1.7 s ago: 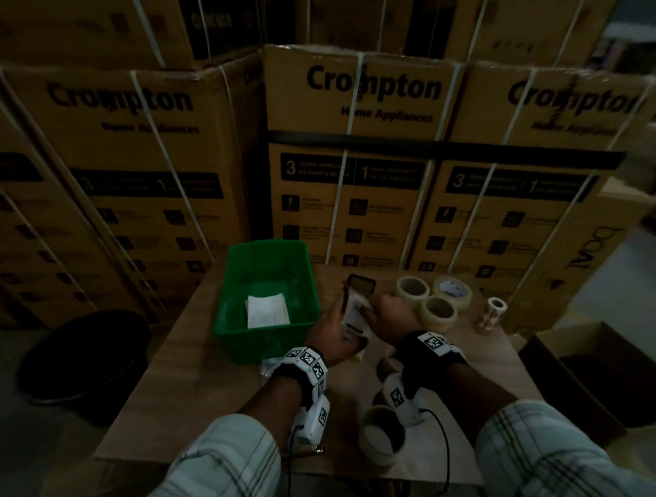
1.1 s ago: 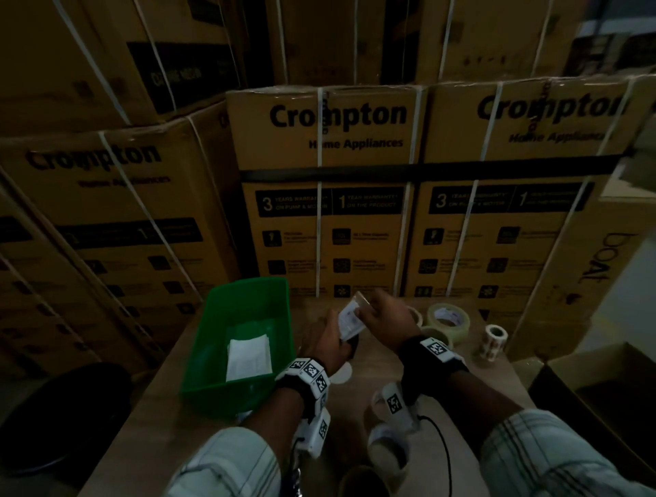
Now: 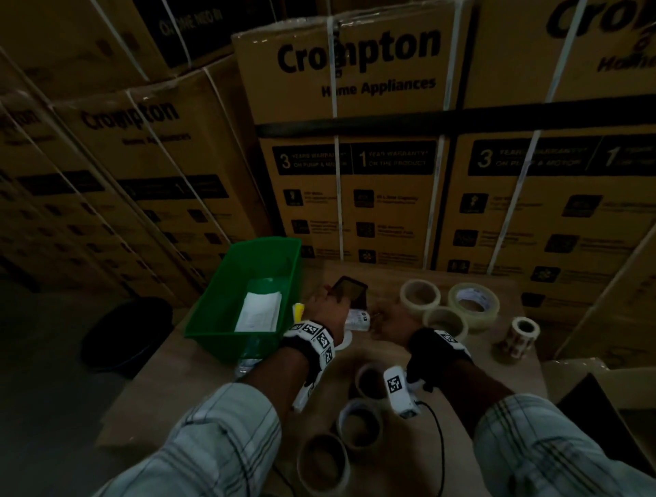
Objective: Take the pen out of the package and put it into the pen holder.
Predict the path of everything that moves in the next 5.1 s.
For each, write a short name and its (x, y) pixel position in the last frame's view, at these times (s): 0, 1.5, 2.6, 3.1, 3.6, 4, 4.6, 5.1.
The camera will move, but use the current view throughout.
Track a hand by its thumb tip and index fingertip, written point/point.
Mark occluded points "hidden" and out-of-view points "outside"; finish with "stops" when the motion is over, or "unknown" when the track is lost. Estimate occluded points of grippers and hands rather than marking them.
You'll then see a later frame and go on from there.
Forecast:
white pen package with yellow header: (347, 320) (336, 302) (330, 306) (360, 298) (362, 301) (353, 301) (351, 315) (339, 324)
green pen: hidden (350, 247) (360, 289) stops
light blue pen: hidden hidden hidden hidden hidden hidden (376, 275) (352, 282)
left hand: (337, 328)/(340, 304) (334, 315)/(322, 287) (329, 322)/(322, 301) (363, 307)/(354, 284) (357, 310)/(355, 281) (351, 310)/(346, 282) (344, 325)/(340, 309) (340, 331)/(334, 324)
right hand: (375, 331)/(366, 328) (365, 218)/(361, 222) (368, 254)/(366, 252) (385, 286)/(383, 291) (377, 301)/(372, 298) (370, 303)/(369, 301) (393, 247)/(396, 254) (364, 262)/(360, 264)

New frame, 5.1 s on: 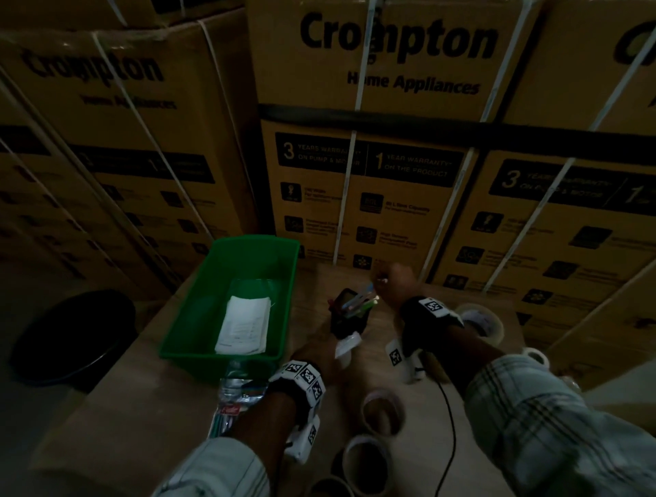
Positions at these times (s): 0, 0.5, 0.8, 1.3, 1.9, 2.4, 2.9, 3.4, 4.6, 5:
white pen package with yellow header: (344, 346) (341, 343) (346, 339) (328, 367) (296, 420) (428, 472) (422, 494) outside stops
shiny silver pen package: (234, 408) (234, 408) (234, 408) (234, 408) (234, 408) (234, 408) (234, 408) (234, 408) (255, 430) (260, 442)
left hand: (347, 356)/(337, 345) (335, 356)/(333, 335) (347, 360)/(331, 331) (339, 390)/(319, 352) (287, 462)/(281, 397) outside/(330, 460) outside/(343, 470) outside/(336, 464) (214, 462)/(212, 432) (220, 473)/(218, 432)
right hand: (379, 280)/(373, 281) (382, 296)/(374, 295) (363, 315)/(371, 336) (345, 367)/(335, 362) (297, 425)/(304, 395) outside outside outside/(429, 494) (252, 421)/(277, 394) (259, 420)/(271, 417)

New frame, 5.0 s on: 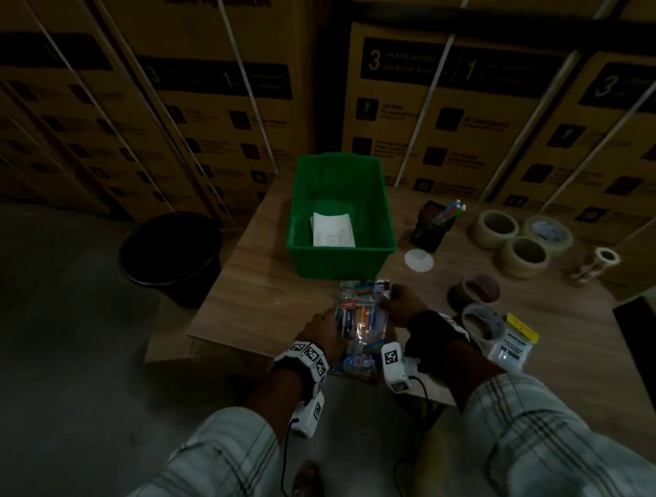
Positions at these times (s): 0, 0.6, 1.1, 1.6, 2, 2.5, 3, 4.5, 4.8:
shiny silver pen package: (361, 328) (424, 324) (473, 332) (486, 329) (469, 296) (446, 266) (435, 267) (428, 252) (444, 252)
left hand: (349, 341)/(335, 315) (455, 349)/(395, 272) (506, 367)/(437, 279) (500, 367)/(470, 286) (470, 333)/(461, 263) (441, 289)/(447, 234) (436, 286)/(439, 237) (443, 269)/(414, 230) (463, 265)/(436, 226)
right hand: (375, 303)/(380, 303) (437, 322)/(441, 315) (501, 343)/(496, 333) (537, 324)/(521, 326) (497, 288)/(496, 295) unknown

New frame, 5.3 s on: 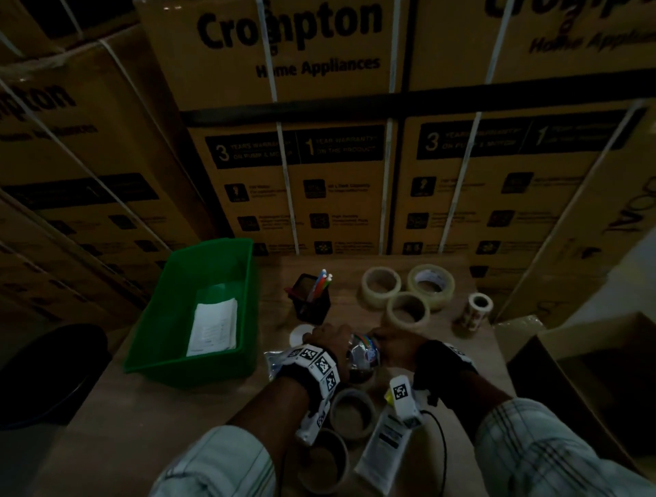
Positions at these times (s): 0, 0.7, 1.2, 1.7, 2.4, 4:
shiny silver pen package: (351, 355) (305, 355) (288, 363) (294, 352) (296, 345) (295, 392)
dark blue pen: hidden hidden (300, 297) (306, 264) (312, 279) hidden
left hand: (347, 367)/(345, 327) (316, 379)/(293, 327) (299, 392)/(271, 344) (306, 375)/(276, 332) (309, 365)/(277, 325) (289, 413)/(290, 363)
right hand: (371, 346)/(367, 351) (321, 336)/(317, 334) (319, 281)/(311, 278) (325, 262)/(320, 257) (325, 276)/(322, 269) (314, 389)/(304, 380)

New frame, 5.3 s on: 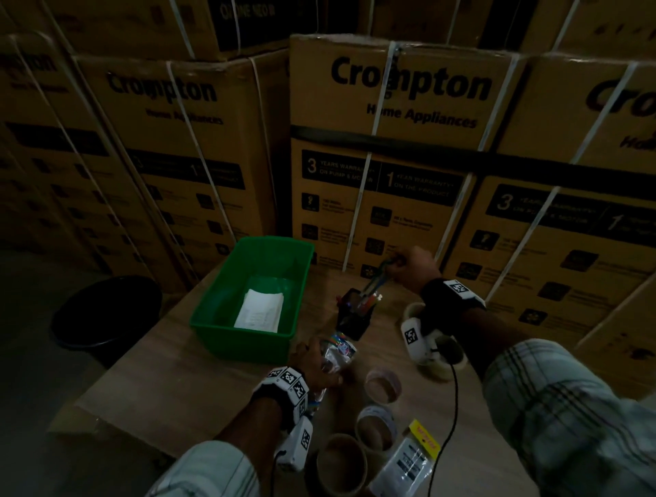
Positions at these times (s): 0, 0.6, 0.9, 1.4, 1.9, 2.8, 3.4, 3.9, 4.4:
shiny silver pen package: (335, 357) (330, 349) (330, 351) (335, 362) (339, 400) (344, 358) (335, 353) (336, 352) (322, 370)
slim dark pen: hidden hidden hidden hidden hidden (378, 275) (354, 297) hidden hidden
left hand: (339, 380)/(316, 341) (339, 368)/(315, 339) (342, 371)/(317, 340) (341, 381)/(328, 338) (329, 415)/(341, 370) (360, 378)/(329, 343) (347, 375)/(320, 339) (347, 373)/(322, 333) (351, 375)/(349, 344)
right hand: (388, 269)/(388, 267) (359, 288)/(359, 280) (374, 294)/(368, 290) (352, 351)/(349, 358) (357, 403)/(352, 394) (392, 262)/(394, 259) (360, 295)/(357, 294) (354, 324)/(350, 328) (361, 369)/(353, 367)

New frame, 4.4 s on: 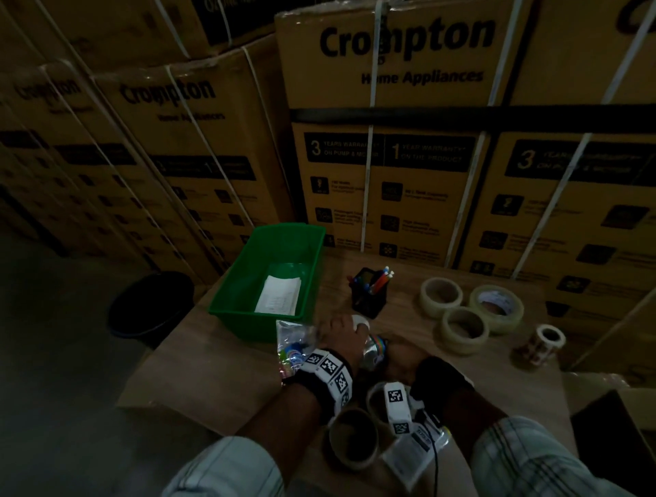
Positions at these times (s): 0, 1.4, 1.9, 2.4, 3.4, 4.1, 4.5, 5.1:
shiny silver pen package: (330, 348) (345, 335) (354, 331) (335, 350) (353, 341) (344, 327) (357, 331) (362, 360)
blue-capped pen: hidden (371, 273) (356, 282) (356, 282) (356, 282) hidden hidden hidden
orange-capped pen: hidden hidden hidden hidden (383, 285) (366, 269) (365, 280) (365, 280)
left hand: (359, 353)/(357, 323) (352, 356)/(334, 321) (360, 350)/(341, 314) (364, 352)/(362, 324) (365, 364)/(336, 322) (351, 342)/(341, 307) (358, 343)/(352, 309) (384, 410)/(376, 363)
right hand: (371, 347)/(362, 345) (375, 269)/(373, 266) (380, 282)/(375, 288) (372, 360)/(363, 357) (402, 272)/(401, 274) (360, 264)/(363, 269) (373, 304)/(370, 306) (405, 349)/(398, 345)

